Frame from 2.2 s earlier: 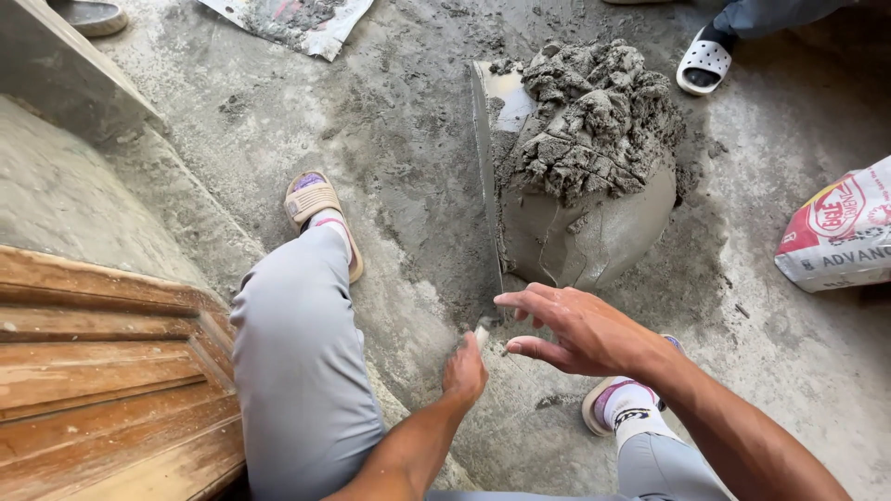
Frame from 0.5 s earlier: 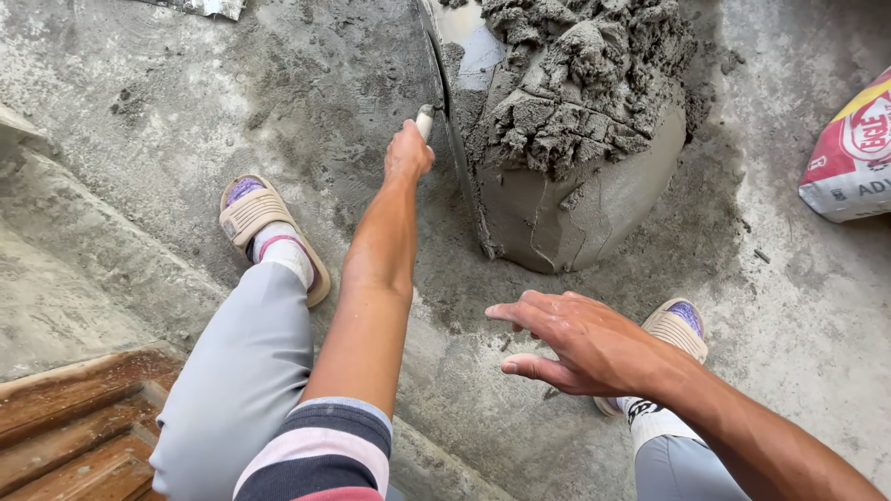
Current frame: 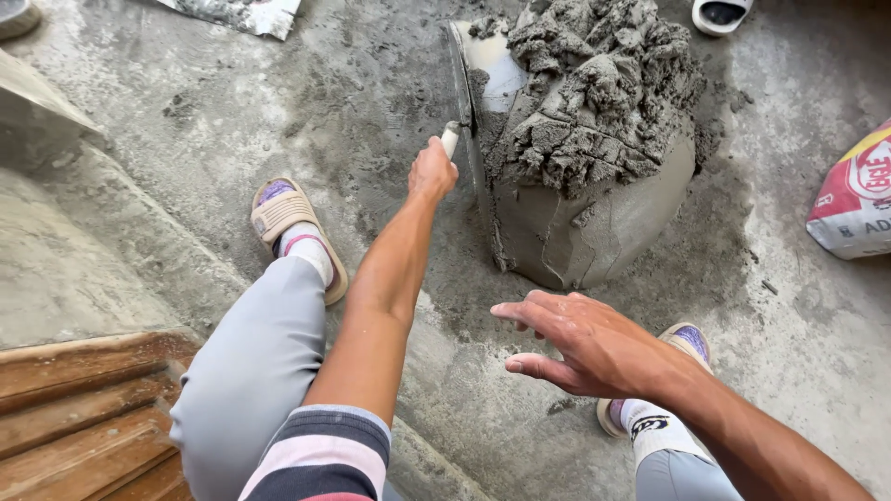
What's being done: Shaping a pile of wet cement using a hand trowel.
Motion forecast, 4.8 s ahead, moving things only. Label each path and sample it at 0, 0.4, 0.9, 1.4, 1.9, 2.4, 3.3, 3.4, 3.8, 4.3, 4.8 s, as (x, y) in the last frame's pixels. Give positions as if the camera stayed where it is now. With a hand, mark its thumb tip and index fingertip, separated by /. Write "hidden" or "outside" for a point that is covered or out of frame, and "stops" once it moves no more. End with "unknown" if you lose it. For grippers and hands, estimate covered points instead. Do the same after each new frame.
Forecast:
white-handled hand trowel: (454, 128) (420, 108) (446, 120) (447, 123) (434, 113) (450, 160) (448, 187) (439, 202) (442, 191) (455, 183) (458, 179)
left hand: (447, 164)/(436, 152) (418, 144)/(407, 133) (441, 154)/(428, 143) (440, 157)/(431, 147) (438, 155)/(427, 143) (447, 195)/(438, 186) (452, 224)/(442, 209) (443, 237)/(434, 226) (440, 227)/(431, 216) (451, 219)/(444, 208) (454, 216)/(446, 205)
right hand: (510, 365)/(502, 316) (517, 360)/(511, 315) (511, 339)/(505, 297) (506, 338)/(499, 295) (502, 349)/(494, 304) (502, 347)/(495, 303) (499, 384)/(486, 335) (498, 390)/(483, 337) (497, 377)/(486, 330) stops

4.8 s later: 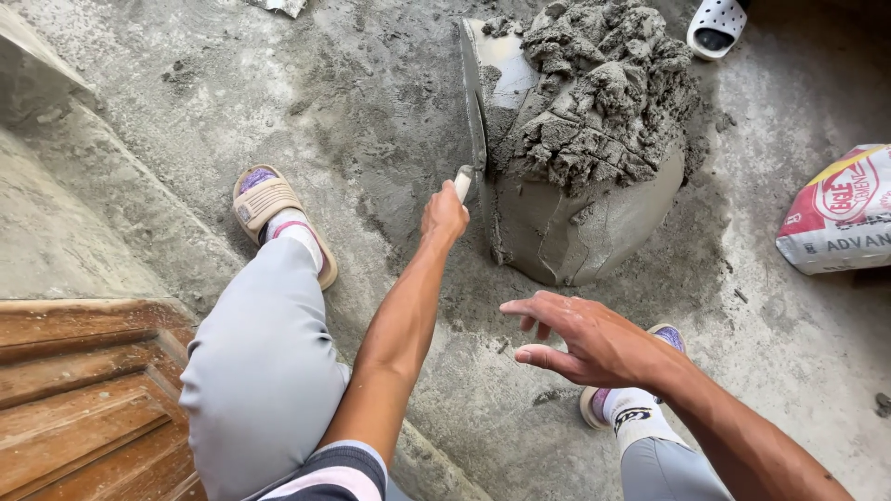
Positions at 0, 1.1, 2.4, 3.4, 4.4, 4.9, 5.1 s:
white-handled hand trowel: (466, 171) (460, 197) (480, 23) (445, 72) (470, 79) (405, 59) (373, 124)
left hand: (460, 208)/(452, 197) (460, 234)/(450, 223) (480, 78)/(472, 78) (430, 107)/(422, 98) (454, 120)/(443, 108) (387, 94)/(376, 109) (347, 140)/(341, 140)
right hand: (520, 357)/(506, 314) (519, 350)/(508, 311) (536, 286)/(539, 229) (509, 345)/(516, 313) (501, 342)/(505, 308) (490, 366)/(486, 330) (507, 342)/(506, 318)

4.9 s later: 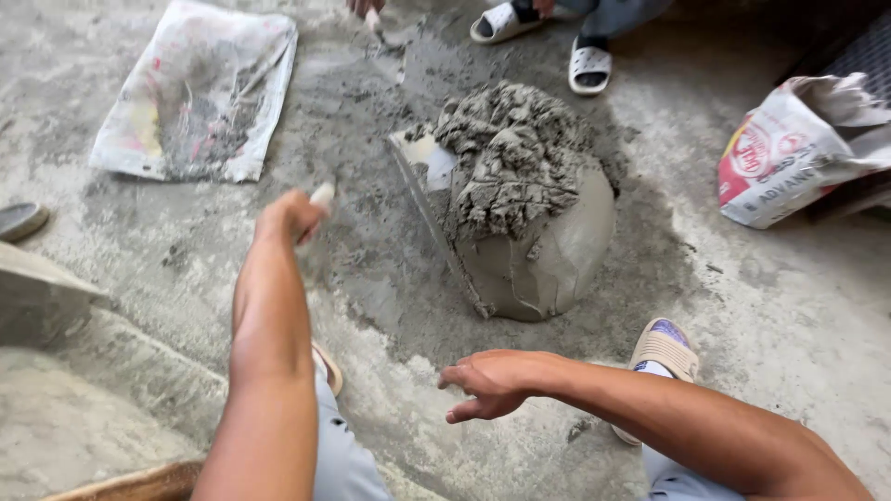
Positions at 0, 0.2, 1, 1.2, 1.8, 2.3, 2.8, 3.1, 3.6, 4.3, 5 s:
white-handled hand trowel: (326, 191) (320, 246) (313, 240) (332, 236) (355, 230) (356, 230) (357, 231) (357, 231) (356, 231) (356, 230) (326, 152)
left hand: (320, 220)/(314, 235) (300, 266)/(296, 268) (311, 261)/(295, 263) (307, 270)/(303, 263) (336, 260)/(328, 265) (337, 264)/(329, 269) (333, 265)/(327, 272) (333, 266)/(328, 273) (336, 267)/(331, 272) (338, 264)/(330, 267) (330, 180)/(321, 182)
right hand: (455, 420)/(449, 388) (469, 393)/(469, 372) (436, 346)/(433, 323) (476, 375)/(478, 357) (500, 372)/(507, 352) (502, 375)/(505, 353) (503, 376)/(507, 356) (503, 377)/(508, 356) (503, 377)/(509, 357) (503, 375)/(508, 355) (496, 376)/(502, 356)

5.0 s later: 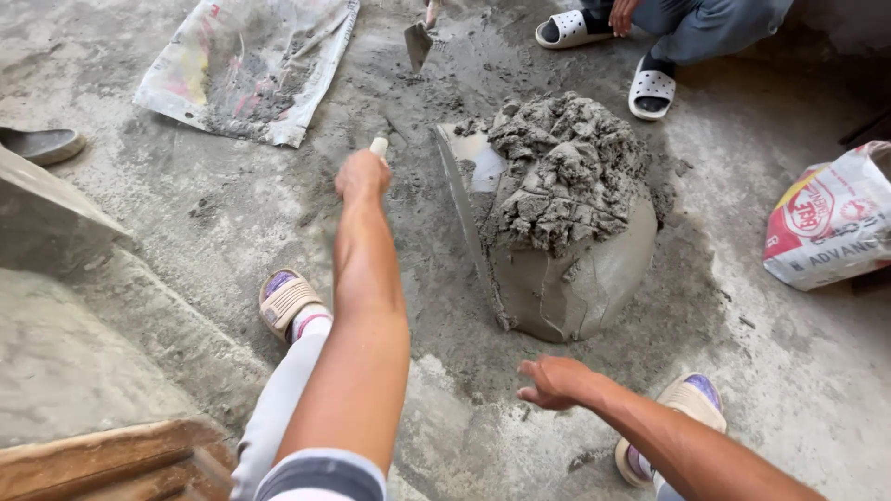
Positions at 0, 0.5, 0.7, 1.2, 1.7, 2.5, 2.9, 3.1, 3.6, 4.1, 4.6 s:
white-handled hand trowel: (381, 139) (401, 160) (404, 158) (407, 155) (413, 157) (401, 156) (415, 161) (419, 162) (408, 142) (413, 160) (420, 158)
left hand: (381, 168)/(370, 168) (389, 195)/(380, 190) (395, 195)/(387, 190) (392, 186)/(388, 183) (400, 186)/(393, 184) (394, 192)/(383, 187) (403, 191)/(397, 189) (407, 191)/(401, 190) (398, 181)/(391, 179) (400, 189)/(396, 187) (407, 190)/(397, 185)
right hand: (522, 393)/(527, 373) (503, 387)/(504, 369) (497, 383)/(499, 369) (494, 383)/(496, 366) (492, 385)/(494, 366) (493, 377)/(496, 359) stops

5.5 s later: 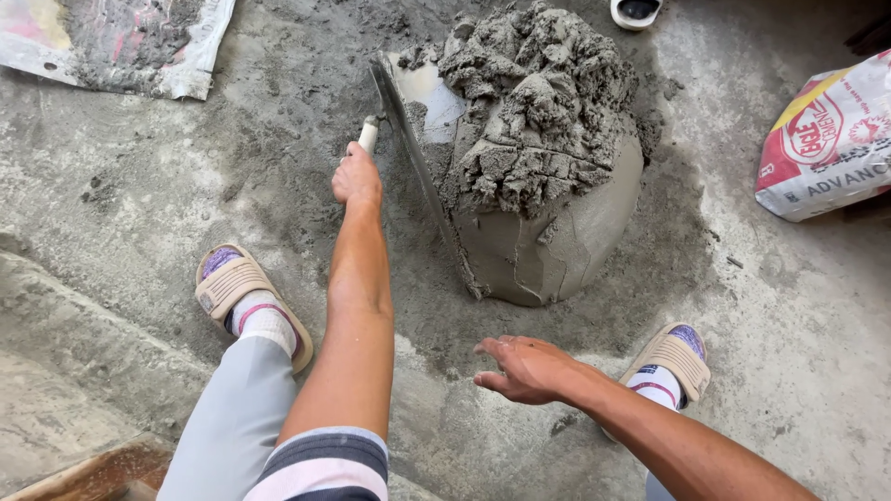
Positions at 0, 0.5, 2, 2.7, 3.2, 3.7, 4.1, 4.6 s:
white-handled hand trowel: (372, 121) (384, 120) (386, 137) (390, 147) (401, 165) (411, 188) (418, 206) (423, 229)
left hand: (365, 162)/(356, 161) (373, 165)/(367, 158) (374, 190)/(370, 182) (380, 201)/(377, 192) (395, 222)/(389, 210) (409, 244)/(397, 231) (416, 263)/(404, 249) (422, 287)/(409, 273)
right hand: (480, 381)/(482, 351) (479, 381)/(481, 350) (474, 383)/(475, 352) (471, 377)/(472, 347) (473, 380)/(473, 348) (478, 388)/(476, 356) (477, 397)/(474, 361) (474, 408)/(474, 367)

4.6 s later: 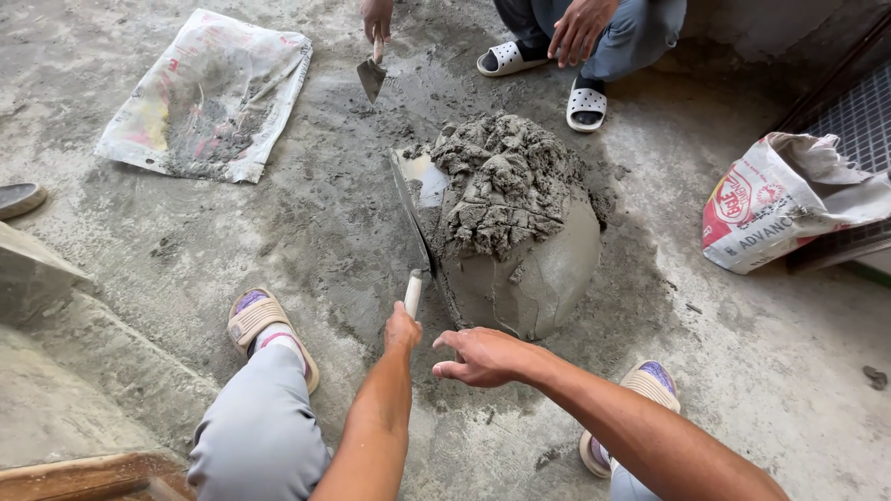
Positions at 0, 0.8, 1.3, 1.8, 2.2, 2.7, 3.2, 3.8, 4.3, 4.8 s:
white-handled hand trowel: (416, 274) (427, 309) (434, 333) (436, 356) (398, 256) (398, 225) (398, 227) (405, 240) (405, 242) (408, 254)
left hand: (415, 323)/(404, 313) (428, 363)/(419, 354) (429, 390)/(421, 378) (435, 415)/(427, 405) (398, 304)/(388, 299) (394, 265)/(382, 258) (397, 269)/(385, 262) (402, 283)/(394, 277) (397, 287)/(389, 279) (402, 304)/(394, 295)
right hand: (441, 372)/(445, 352) (443, 372)/(445, 353) (475, 325)/(481, 307) (496, 320)/(506, 304) (506, 321)/(513, 308) (500, 318)/(507, 305) (495, 322)/(501, 309) (491, 325)/(499, 310) stops

